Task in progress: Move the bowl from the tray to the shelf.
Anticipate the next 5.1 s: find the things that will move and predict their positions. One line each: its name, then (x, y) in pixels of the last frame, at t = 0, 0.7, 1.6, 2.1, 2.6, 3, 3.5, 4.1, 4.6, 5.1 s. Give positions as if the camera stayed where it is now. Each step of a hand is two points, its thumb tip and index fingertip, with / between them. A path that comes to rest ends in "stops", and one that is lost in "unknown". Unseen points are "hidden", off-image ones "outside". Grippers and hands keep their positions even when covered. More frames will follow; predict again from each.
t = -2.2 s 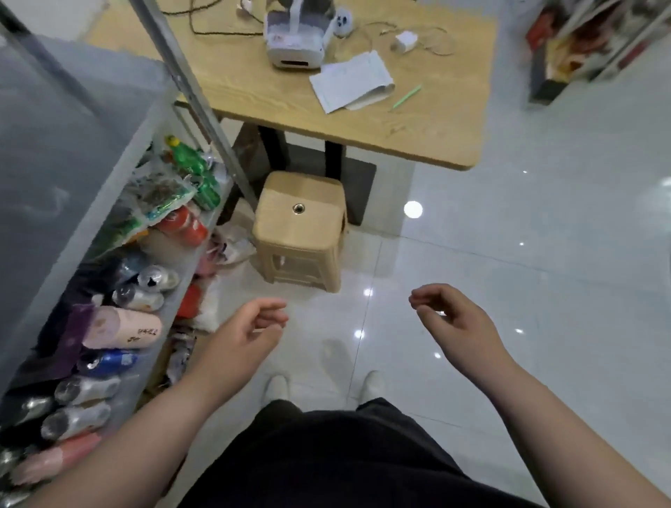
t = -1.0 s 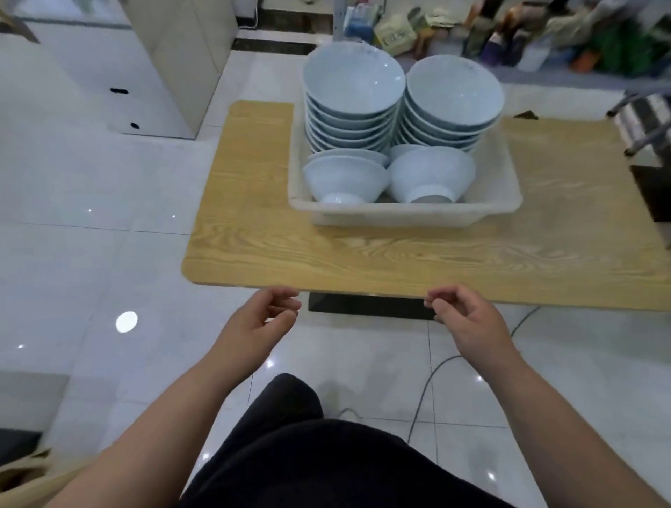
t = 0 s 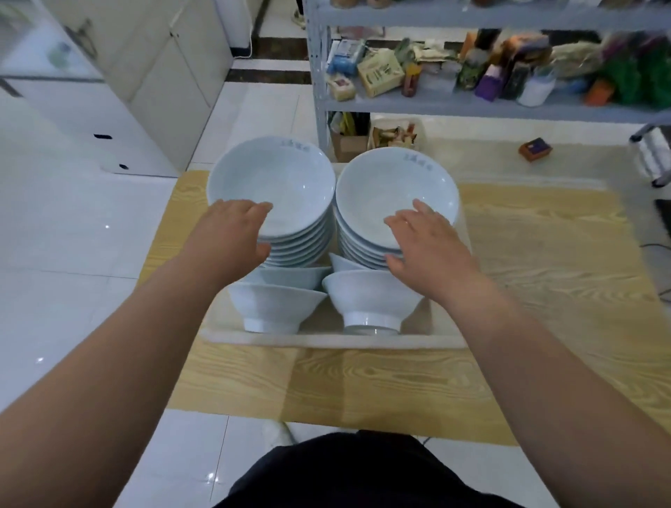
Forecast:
white ceramic bowl: (273, 186) (249, 184) outside outside hidden hidden hidden hidden hidden hidden
white ceramic bowl: (397, 197) (403, 198) (37, 438) outside hidden hidden hidden hidden hidden hidden
left hand: (262, 242)/(265, 206) (203, 222)/(235, 213) outside outside unknown
right hand: (391, 253)/(390, 224) (403, 241)/(394, 234) (120, 452)/(81, 477) outside outside unknown

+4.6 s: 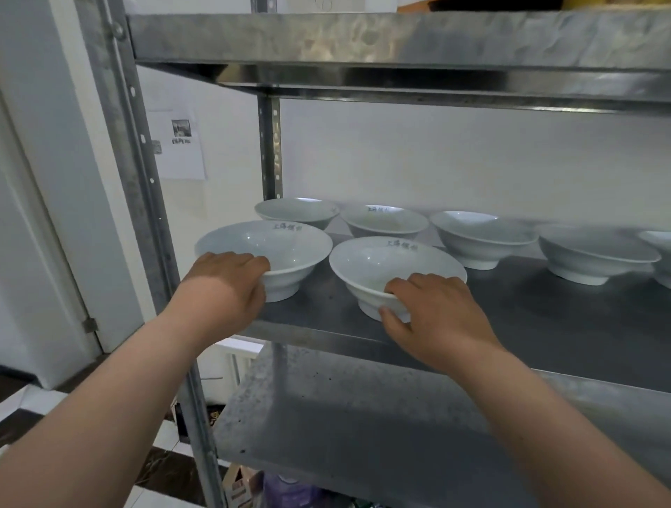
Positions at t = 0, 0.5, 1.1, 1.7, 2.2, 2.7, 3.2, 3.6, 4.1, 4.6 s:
left hand: (254, 281)/(252, 280) (266, 268)/(255, 281) outside/(250, 465) outside unknown
right hand: (385, 300)/(387, 291) (383, 292)/(404, 302) outside unknown

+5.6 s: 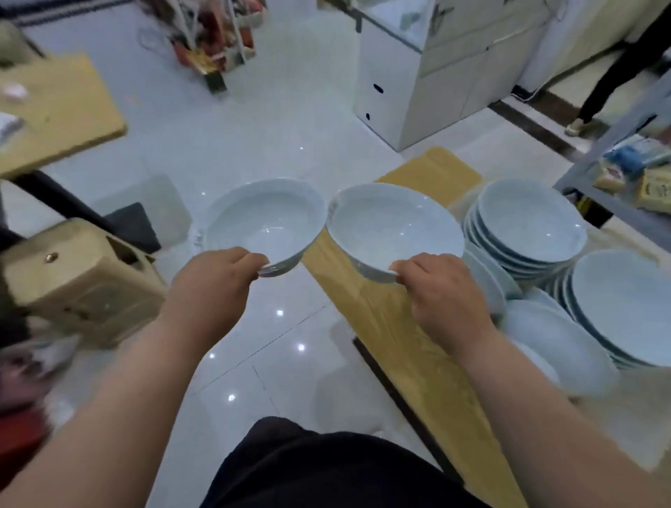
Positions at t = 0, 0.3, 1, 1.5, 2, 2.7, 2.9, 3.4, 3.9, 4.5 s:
white ceramic bowl: (260, 225) (59, 285) outside hidden hidden hidden hidden hidden hidden hidden
white ceramic bowl: (394, 229) (200, 232) outside hidden hidden hidden hidden hidden hidden hidden
left hand: (236, 278)/(256, 268) (47, 347)/(69, 330) outside unknown
right hand: (414, 285)/(399, 273) (250, 266)/(222, 263) outside unknown

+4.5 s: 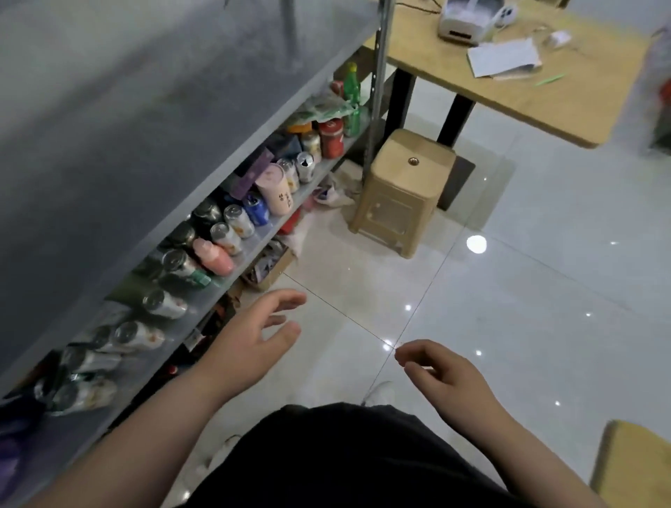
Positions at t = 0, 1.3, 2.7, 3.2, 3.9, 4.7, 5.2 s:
white ceramic bowl: hidden hidden outside hidden outside (384, 27) outside
white ceramic bowl: hidden hidden hidden hidden outside (530, 12) outside
left hand: (296, 322)/(308, 296) outside outside outside (533, 362)/(579, 377) (340, 110)/(355, 90) outside
right hand: (409, 367)/(396, 359) outside outside unknown

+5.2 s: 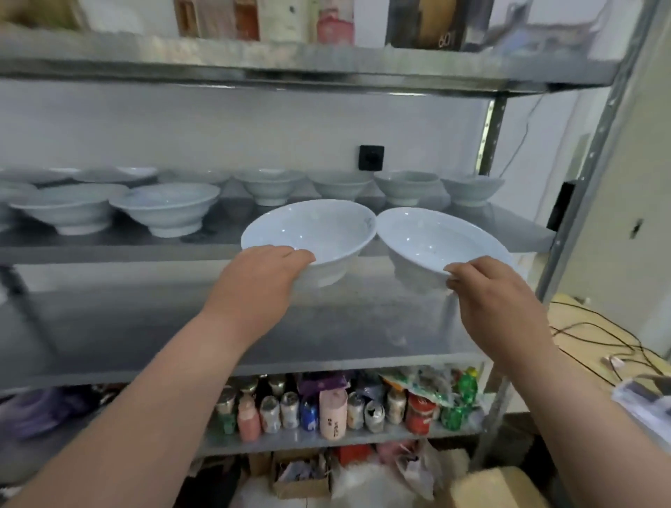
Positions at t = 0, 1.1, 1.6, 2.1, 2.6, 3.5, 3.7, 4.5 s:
white ceramic bowl: (310, 239) (263, 202) stops
white ceramic bowl: (442, 247) (349, 203) stops
left hand: (271, 275)/(302, 263) (248, 224)/(263, 216) (263, 215)/(272, 210) (319, 294)/(330, 271) (358, 449)/(379, 438) outside outside unknown
right hand: (461, 286)/(453, 273) (365, 218)/(360, 214) (365, 213)/(363, 213) (371, 290)/(367, 269) outside outside outside unknown

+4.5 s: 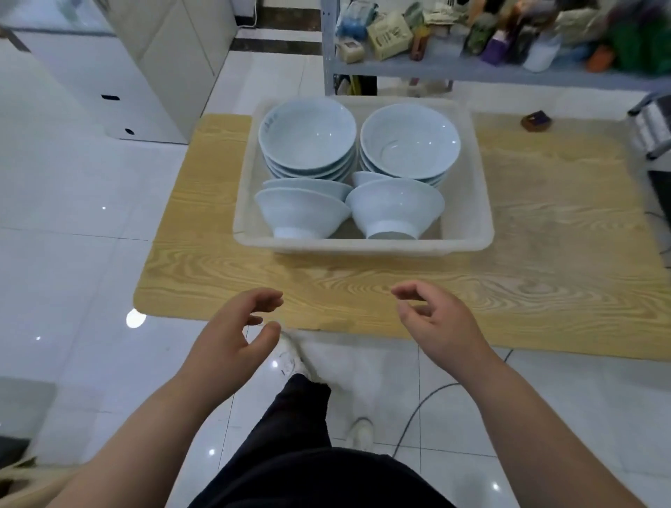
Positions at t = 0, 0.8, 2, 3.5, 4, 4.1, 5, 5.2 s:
white ceramic bowl: (307, 134) (307, 135) outside hidden hidden hidden hidden hidden
white ceramic bowl: (410, 141) (408, 135) (120, 229) hidden hidden hidden hidden hidden
left hand: (274, 324)/(282, 294) (312, 173)/(316, 169) (3, 448)/(32, 417) unknown
right hand: (398, 303)/(388, 291) (378, 170)/(381, 166) (191, 243)/(164, 249) unknown

